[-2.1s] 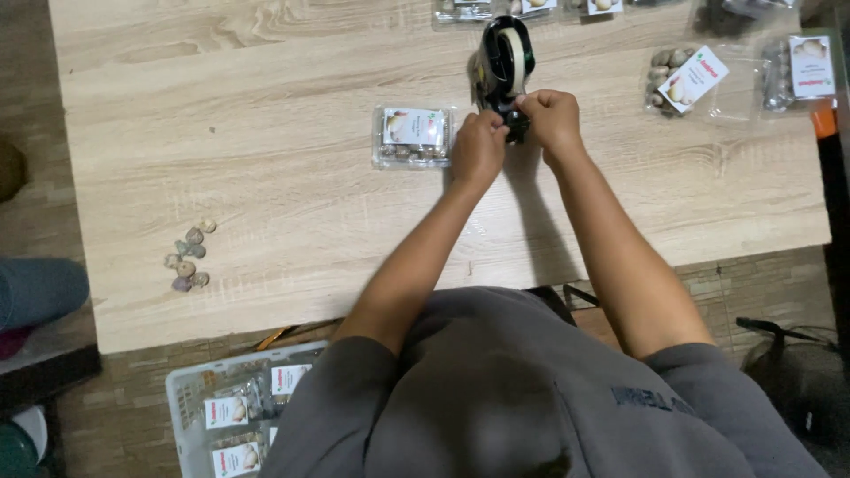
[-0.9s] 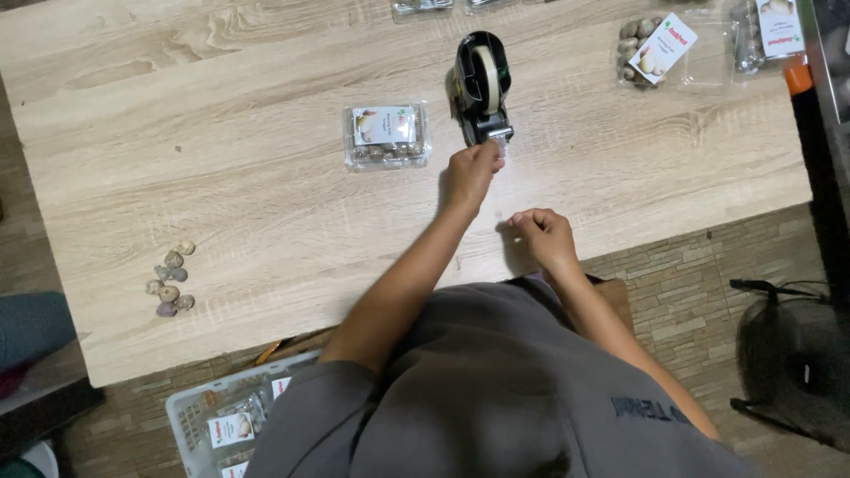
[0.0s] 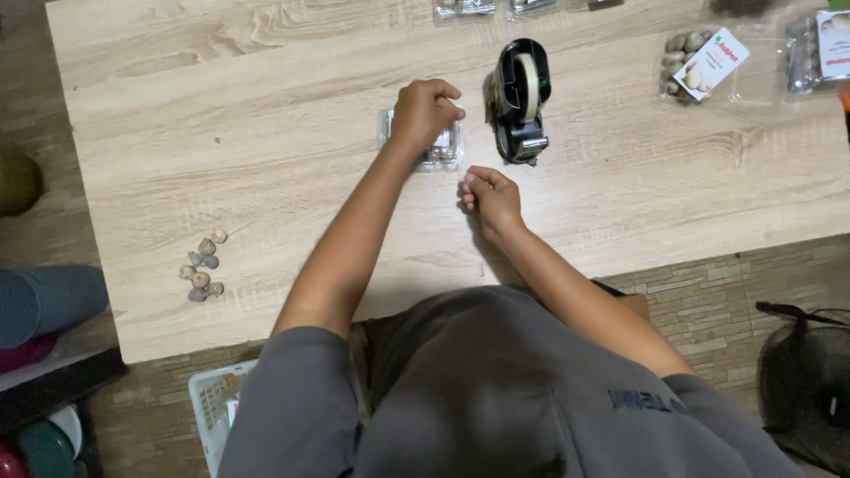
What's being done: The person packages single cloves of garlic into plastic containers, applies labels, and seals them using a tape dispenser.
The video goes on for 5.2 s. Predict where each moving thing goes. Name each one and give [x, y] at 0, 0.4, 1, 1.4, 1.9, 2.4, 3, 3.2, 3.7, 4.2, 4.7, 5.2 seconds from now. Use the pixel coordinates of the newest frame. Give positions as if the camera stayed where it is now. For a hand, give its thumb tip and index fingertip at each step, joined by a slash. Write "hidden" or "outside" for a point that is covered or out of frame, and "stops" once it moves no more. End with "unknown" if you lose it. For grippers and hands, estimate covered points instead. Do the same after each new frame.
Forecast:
clear plastic garlic container with white label: [425, 141] [425, 141] [425, 141] [425, 141] [425, 141] [425, 141] [425, 141] [425, 141] [411, 147] [412, 148] [433, 154] [467, 167]
strip of clear tape: [464, 146] [460, 134] [458, 136] [457, 139] [457, 140] [457, 137] [457, 141] [457, 143] [451, 145] [451, 140] [455, 111] hidden
left hand: [461, 114]/[460, 99] [468, 91]/[469, 98] [464, 98]/[465, 102] [456, 103]/[453, 94] [454, 107]/[440, 109] [459, 79]/[442, 95] [459, 100]/[463, 109] [458, 109]/[459, 117] [443, 103]/[442, 111] [442, 104]/[443, 111] [424, 96]/[431, 98] [424, 102]/[405, 67]
right hand: [467, 177]/[468, 170] [461, 169]/[459, 168] [461, 169]/[458, 169] [462, 172]/[458, 173] [460, 171]/[457, 173] [459, 170]/[457, 173] [461, 171]/[457, 174] [461, 170]/[457, 172] [467, 183]/[465, 183] [462, 168]/[457, 173] [481, 127]/[479, 116] [482, 153]/[475, 136]

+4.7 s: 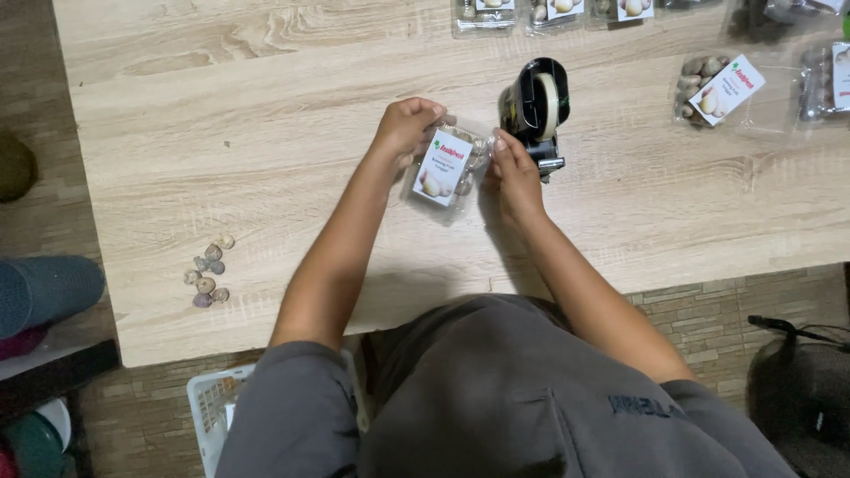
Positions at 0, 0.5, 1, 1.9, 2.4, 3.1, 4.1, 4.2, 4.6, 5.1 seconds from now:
clear plastic garlic container with white label: [448, 169] [489, 192] [523, 239] [533, 278] [544, 268] [548, 266] [555, 274] [556, 274] [560, 262] [512, 217]
left hand: [440, 109]/[446, 111] [449, 125]/[429, 88] [526, 162]/[529, 151] [586, 185]/[578, 188] [528, 193]/[529, 184] [506, 160]/[524, 153] [498, 181]/[491, 202] [493, 177]/[490, 200] [498, 185]/[500, 176] [496, 179]/[494, 160]
right hand: [497, 144]/[494, 132] [505, 179]/[496, 158] [537, 220]/[525, 180] [539, 251]/[533, 193] [557, 250]/[551, 190] [565, 244]/[566, 194] [567, 246]/[569, 196] [566, 247]/[570, 198] [578, 232]/[581, 187] [541, 182]/[533, 146]

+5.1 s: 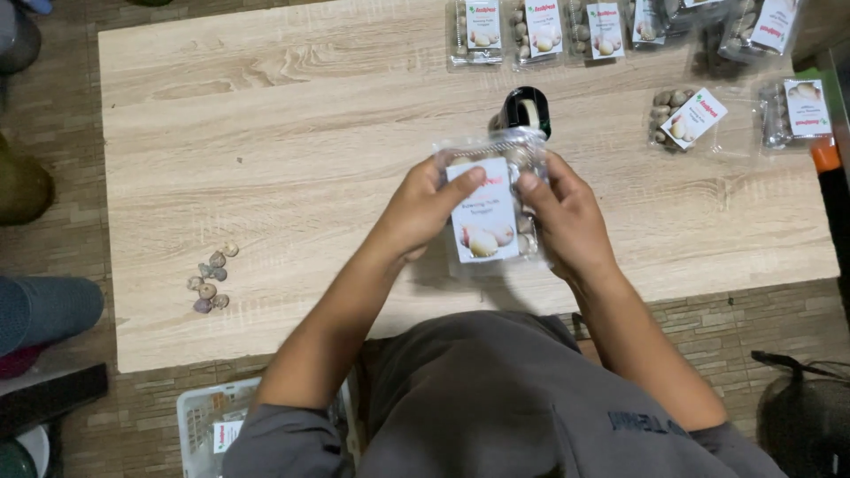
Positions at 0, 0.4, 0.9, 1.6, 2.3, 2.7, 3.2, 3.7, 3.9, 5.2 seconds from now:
clear plastic garlic container with white label: [493, 203] [463, 187] [442, 184] [438, 178] [438, 178] [438, 178] [438, 178] [438, 178] [438, 178] [474, 179]
strip of clear tape: hidden hidden hidden [530, 167] [506, 192] [499, 198] [512, 189] [499, 200] [514, 198] [524, 204]
left hand: [481, 176]/[481, 163] [451, 160]/[447, 153] [436, 160]/[421, 162] [520, 185]/[517, 174] [491, 168]/[496, 163] [500, 170]/[493, 186] [505, 182]/[510, 164] [487, 199]/[490, 181] [433, 170]/[414, 161] [476, 202]/[471, 160]
right hand: [520, 177]/[514, 150] [501, 187]/[500, 187] [545, 196]/[538, 194] [532, 158]/[530, 161] [520, 206]/[513, 211] [501, 202]/[498, 198] [551, 170]/[510, 178] [508, 201]/[508, 204] [519, 198]/[519, 202] [544, 208]/[531, 208]

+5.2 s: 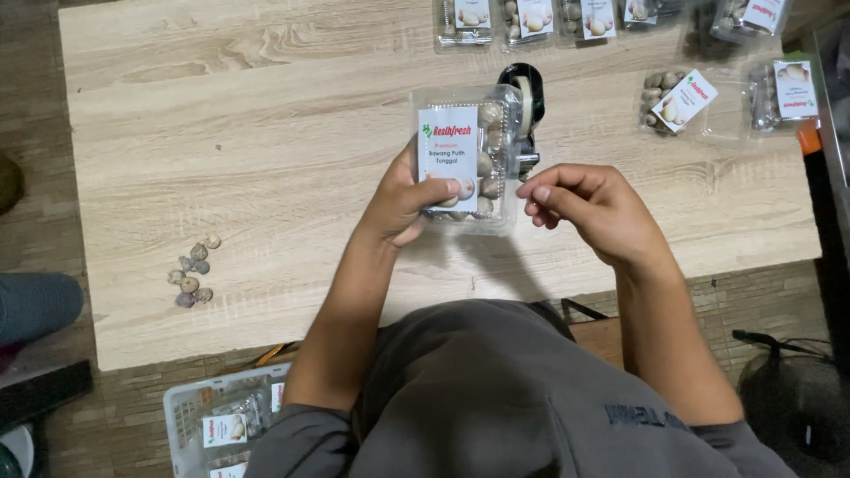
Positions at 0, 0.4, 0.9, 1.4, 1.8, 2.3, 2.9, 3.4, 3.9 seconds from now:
left hand: [468, 185]/[461, 141] [468, 191]/[461, 140] [471, 202]/[467, 143] [481, 205]/[471, 137] [483, 204]/[465, 137] [479, 195]/[461, 138] [488, 183]/[459, 132] [471, 179]/[444, 136] [471, 176]/[443, 134]
right hand: [537, 191]/[523, 191] [537, 191]/[518, 193] [545, 216]/[526, 205] [530, 195]/[526, 196] [519, 191]/[523, 195] [525, 184]/[528, 188] [502, 195]/[531, 180] [525, 183]/[525, 188] [527, 196]/[534, 183]

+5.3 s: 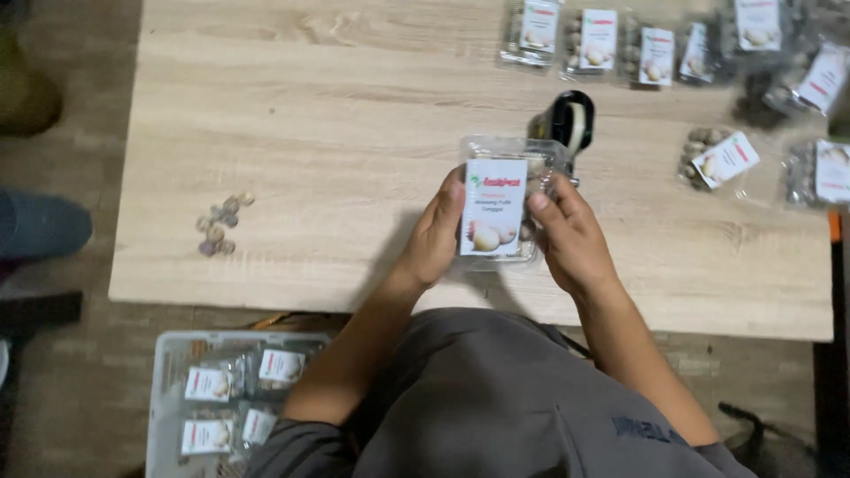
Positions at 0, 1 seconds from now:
clear plastic garlic container with white label: [507, 203] [383, 360]
left hand: [459, 179]/[495, 155] [376, 397]/[357, 371]
right hand: [532, 192]/[523, 177] [405, 361]/[378, 335]

